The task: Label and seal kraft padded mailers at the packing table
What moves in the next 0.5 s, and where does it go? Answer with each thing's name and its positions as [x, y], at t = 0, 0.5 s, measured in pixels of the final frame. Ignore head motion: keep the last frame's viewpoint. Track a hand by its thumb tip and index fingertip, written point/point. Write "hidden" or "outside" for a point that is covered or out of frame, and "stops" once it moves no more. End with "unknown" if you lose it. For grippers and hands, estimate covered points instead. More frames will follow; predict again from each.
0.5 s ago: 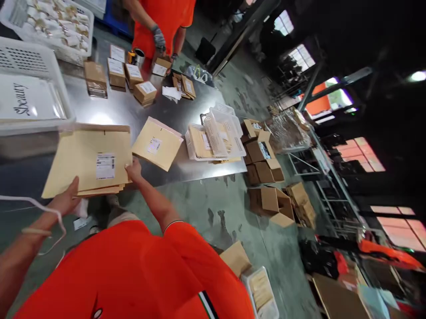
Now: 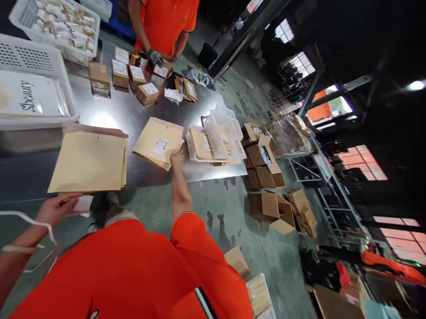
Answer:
bunch of white shipping labels: [83, 205] [67, 219]
left hand: [82, 199]/[81, 193] [46, 207]/[31, 207]
right hand: [169, 153]/[171, 149] [69, 221]/[77, 214]

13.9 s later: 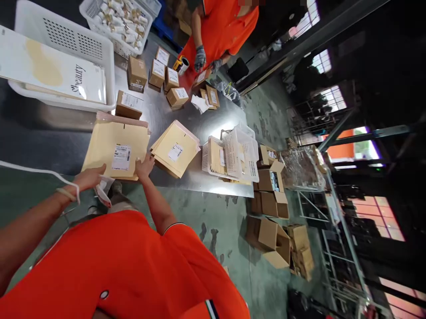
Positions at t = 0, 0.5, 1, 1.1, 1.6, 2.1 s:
bunch of white shipping labels: hidden [89, 194] [69, 201] [72, 191] [81, 204] [98, 197]
kraft padded mailer: [117, 147] [176, 148] [175, 151] stops
right hand: [138, 162]/[142, 155] [166, 158]/[174, 151] [73, 205]/[78, 203] [77, 190]/[82, 194] [79, 188]/[82, 179] [98, 183]/[98, 184]

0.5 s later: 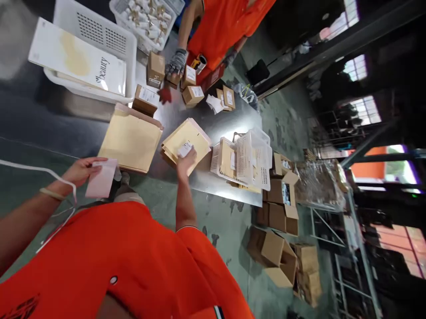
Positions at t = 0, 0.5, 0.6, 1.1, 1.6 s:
bunch of white shipping labels: [101, 179] [83, 184] [86, 175] [93, 188] [109, 184]
left hand: [106, 170]/[105, 162] [87, 173]/[85, 169] [78, 168]/[77, 163] [95, 175]/[86, 161] [113, 173]/[107, 167]
right hand: [176, 154]/[184, 148] [86, 187]/[90, 186] [91, 174]/[95, 179] [93, 172]/[96, 165] [109, 171]/[110, 171]

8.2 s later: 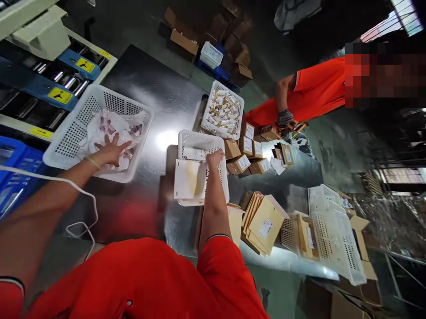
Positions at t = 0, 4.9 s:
white and gold beauty packet: [191, 180] [229, 211]
right hand: [208, 151]/[215, 147] [256, 226]/[254, 220]

